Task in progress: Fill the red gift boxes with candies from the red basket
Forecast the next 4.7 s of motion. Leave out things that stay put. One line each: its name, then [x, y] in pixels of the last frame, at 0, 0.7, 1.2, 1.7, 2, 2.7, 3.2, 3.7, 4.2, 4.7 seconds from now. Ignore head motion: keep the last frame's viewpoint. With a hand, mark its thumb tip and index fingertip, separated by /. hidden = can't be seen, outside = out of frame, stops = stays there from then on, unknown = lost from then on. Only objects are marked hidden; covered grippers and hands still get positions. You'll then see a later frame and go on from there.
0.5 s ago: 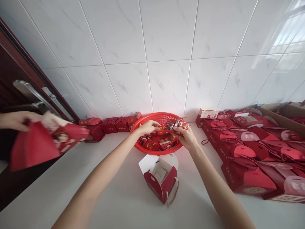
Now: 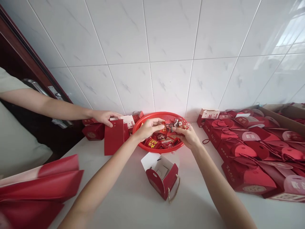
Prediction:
red gift box with cord handle: [162, 176] [162, 179] [163, 180] [163, 181] [164, 183] [167, 184] [171, 186] [172, 184] [176, 182] [181, 179]
handful of red wrapped candies: [179, 125] [171, 143] [168, 153] [164, 174] [162, 178] [166, 184] hidden hidden hidden hidden
left hand: [166, 127]/[166, 124] [154, 168]/[158, 159] [151, 184]/[159, 157] [151, 185]/[158, 154] [151, 187]/[158, 155] [156, 192]/[161, 159] [172, 187]/[174, 162] [168, 180]/[171, 166] [175, 174]/[173, 172] [177, 169]/[177, 164]
right hand: [172, 128]/[173, 123] [164, 154]/[162, 147] [167, 162]/[161, 161] [160, 150]/[162, 146] [163, 177]/[157, 174] [183, 197]/[176, 196] [180, 176]/[178, 156] [178, 177]/[175, 172] [188, 172]/[184, 169] [200, 172]/[199, 162]

